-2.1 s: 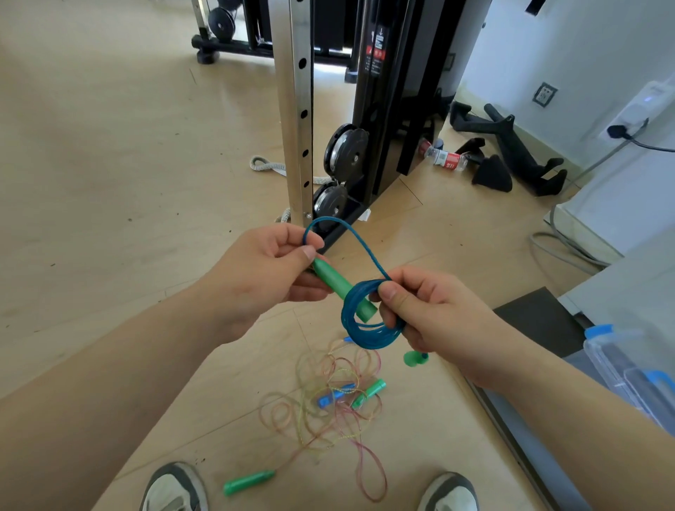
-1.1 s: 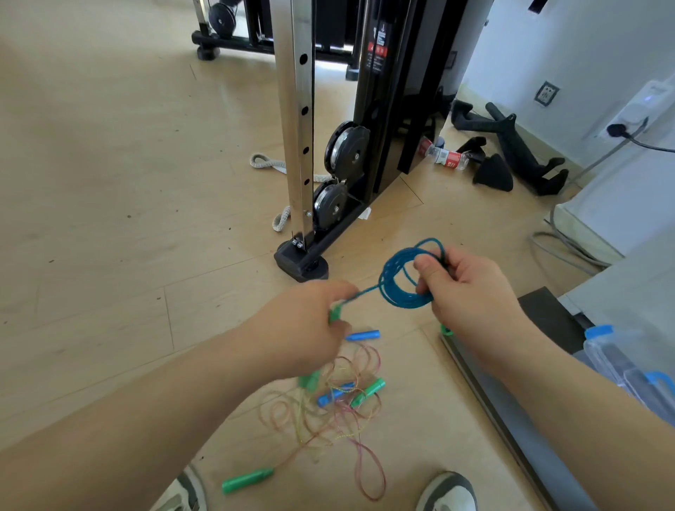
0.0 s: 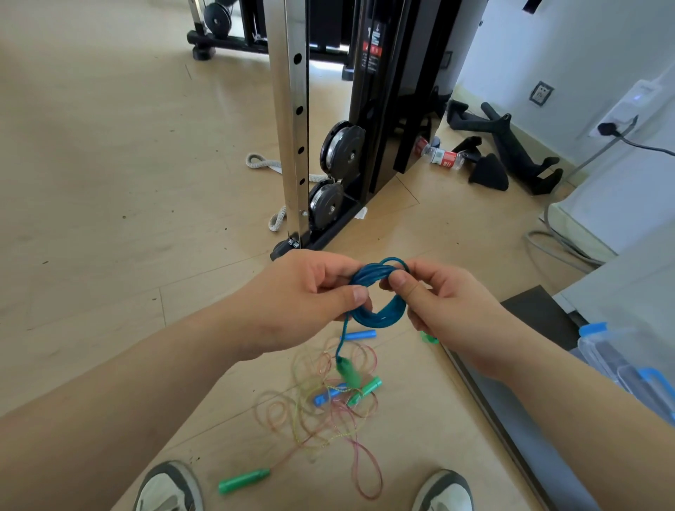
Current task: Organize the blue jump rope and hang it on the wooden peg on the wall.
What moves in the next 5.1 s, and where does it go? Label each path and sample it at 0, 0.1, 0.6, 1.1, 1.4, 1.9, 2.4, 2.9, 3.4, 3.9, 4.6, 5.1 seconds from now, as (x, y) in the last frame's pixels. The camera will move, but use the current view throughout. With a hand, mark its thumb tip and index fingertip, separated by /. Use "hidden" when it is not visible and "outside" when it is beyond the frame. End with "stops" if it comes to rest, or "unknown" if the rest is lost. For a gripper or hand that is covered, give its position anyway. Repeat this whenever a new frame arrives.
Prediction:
blue jump rope with green handles: (377, 295) (373, 297) (338, 297) (347, 297) (366, 312) (365, 302) (376, 289) (365, 274) (353, 280) (366, 301) (502, 85) hidden
left hand: (359, 290)/(379, 290) (354, 291)/(374, 294) (323, 279)/(321, 291) (331, 288)/(332, 295) (350, 307)/(363, 308) (352, 298)/(362, 293) (362, 291)/(380, 284) (347, 272)/(364, 265) (334, 269)/(348, 270) (357, 291)/(363, 296) (459, 143)/(459, 120) unknown
right hand: (391, 272)/(380, 283) (386, 275)/(376, 287) (399, 331)/(404, 340) (403, 311)/(397, 290) (413, 265)/(412, 257) (397, 277)/(402, 264) (383, 283)/(406, 266) (389, 315)/(378, 291) (425, 314)/(421, 312) (374, 333)/(365, 265) (471, 152)/(469, 133) unknown

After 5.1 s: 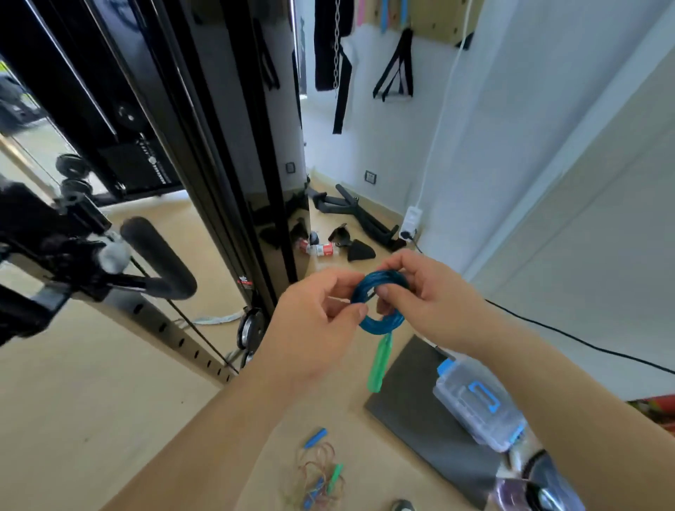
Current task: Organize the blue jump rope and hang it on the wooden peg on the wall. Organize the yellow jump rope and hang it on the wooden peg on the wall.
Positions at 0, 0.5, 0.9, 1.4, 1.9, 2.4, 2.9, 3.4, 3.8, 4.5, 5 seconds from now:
blue jump rope with green handles: (381, 302) (430, 94) (413, 11) outside outside outside outside outside outside hidden hidden
left hand: (360, 312)/(369, 283) (389, 133)/(393, 110) (387, 51)/(386, 33) outside outside outside outside outside (355, 4)/(358, 5) (293, 148)/(295, 149) (304, 273)/(299, 271)
right hand: (380, 289)/(376, 284) (412, 115)/(409, 120) (417, 43)/(409, 51) outside outside outside outside outside outside (297, 122)/(302, 116) (281, 227)/(292, 225)

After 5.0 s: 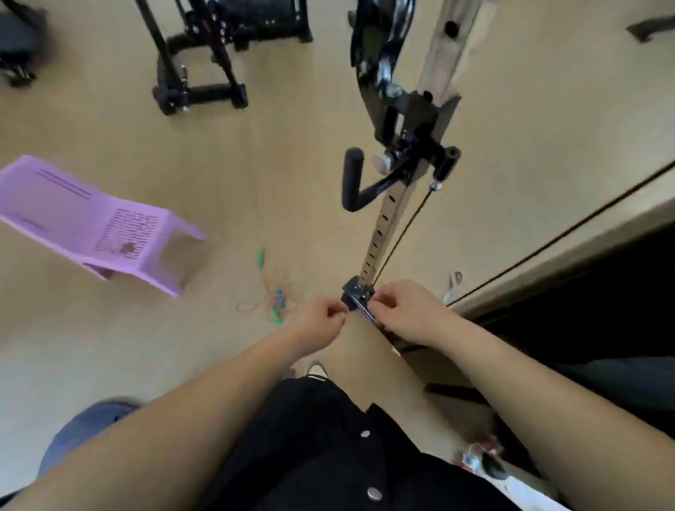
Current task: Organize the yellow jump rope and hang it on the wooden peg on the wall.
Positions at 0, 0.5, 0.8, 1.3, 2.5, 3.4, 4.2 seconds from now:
left hand: (340, 316)/(348, 316) (213, 251)/(223, 250) (176, 194)/(185, 192) (195, 113)/(205, 118) (255, 218)/(261, 226) (281, 278)/(286, 283) (291, 277)/(298, 282)
right hand: (369, 302)/(370, 316) (218, 218)/(221, 228) (200, 163)/(201, 170) (226, 110)/(226, 118) (263, 246)/(254, 245) (284, 302)/(287, 306) (292, 298)/(292, 291)

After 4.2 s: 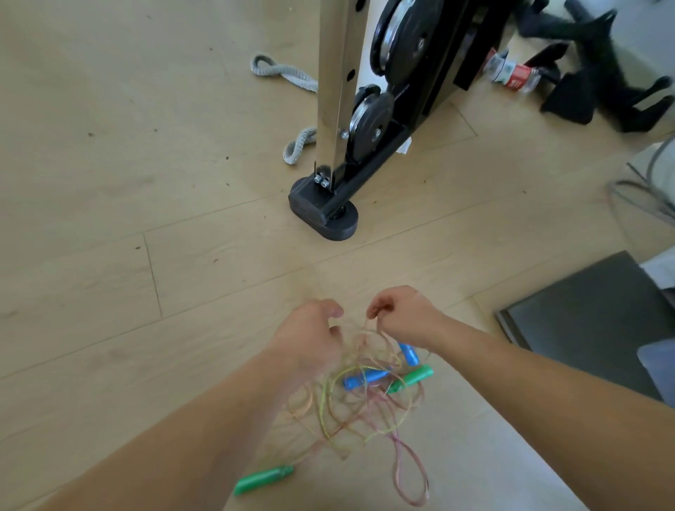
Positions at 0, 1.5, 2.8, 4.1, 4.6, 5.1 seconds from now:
yellow jump rope with blue handles: (346, 376) (398, 379) (395, 296) (430, 286) (499, 245) (452, 289)
left hand: (337, 327)/(342, 309) (621, 364)/(573, 376) outside (500, 91)/(473, 173) (506, 423)/(513, 446) (461, 65)/(495, 85)
right hand: (387, 318)/(369, 320) outside (539, 366)/(490, 361) (545, 327)/(546, 376) outside (661, 329)/(561, 412)

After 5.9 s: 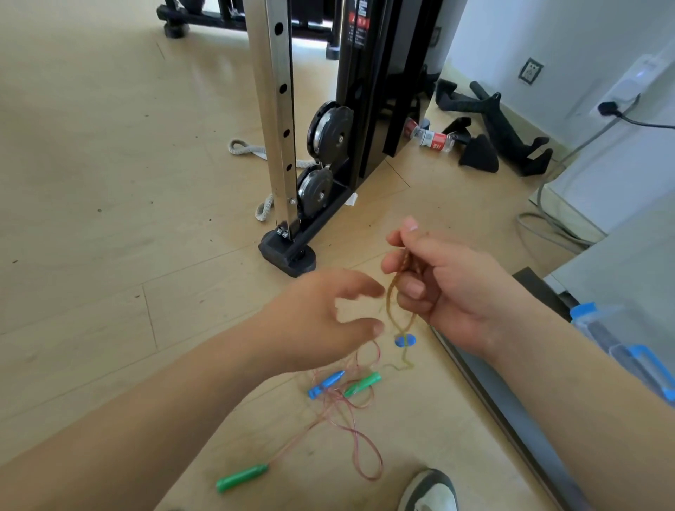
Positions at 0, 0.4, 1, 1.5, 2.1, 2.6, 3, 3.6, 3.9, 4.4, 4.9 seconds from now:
yellow jump rope with blue handles: (397, 306) (391, 324) (374, 304) (371, 284) (367, 270) (344, 294) (353, 255) (384, 285) (380, 285) (383, 303) (384, 301)
left hand: (377, 319)/(381, 286) (386, 305)/(385, 309) (365, 333)/(385, 300) (322, 212)/(345, 216) (364, 300)/(379, 306) (353, 303)/(339, 242) (285, 210)/(309, 216) (351, 311)/(356, 310) (374, 301)/(360, 314) (332, 289)/(335, 308) (372, 286)/(371, 306)
right hand: (401, 225)/(388, 243) (398, 226)/(388, 269) (382, 240)/(370, 255) (380, 257)/(351, 294) (393, 214)/(369, 231) (367, 278)/(356, 304) (384, 285)/(384, 316) (400, 234)/(382, 236) (380, 262)/(369, 262) (372, 253)/(353, 263) (367, 267)/(357, 280)

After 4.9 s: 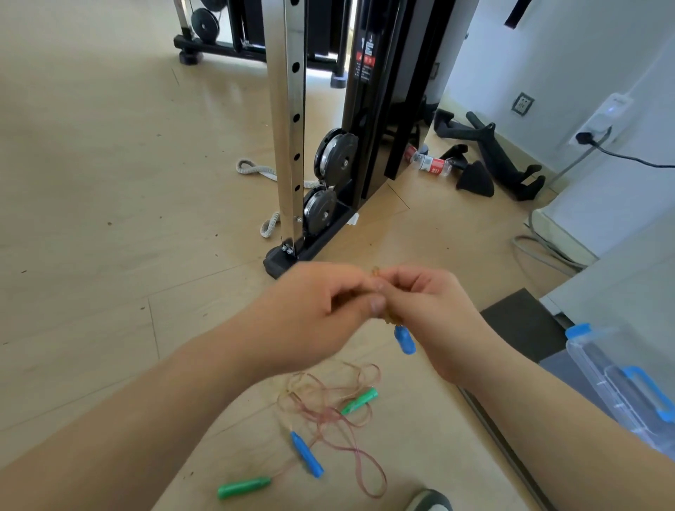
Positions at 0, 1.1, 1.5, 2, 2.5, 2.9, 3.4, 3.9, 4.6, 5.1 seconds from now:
yellow jump rope with blue handles: (389, 313) (384, 306) (389, 293) (380, 301) (388, 296) (391, 293) (391, 302) (400, 295) (390, 292) (367, 306)
left hand: (379, 299)/(379, 317) (338, 249)/(346, 268) (371, 347)/(363, 370) (339, 281)/(342, 301) (369, 286)/(371, 300) (365, 319)/(374, 333) (358, 268)/(362, 286) (394, 358)/(357, 387) (352, 310)/(347, 338) (347, 268)/(346, 283)
right hand: (373, 282)/(364, 294) (380, 284)/(364, 310) (400, 263)/(383, 269) (368, 280)/(354, 294) (390, 276)/(370, 293) (394, 261)/(377, 268) (385, 270)/(371, 301) (403, 259)/(392, 269) (394, 264)/(376, 273) (366, 301)/(353, 309)

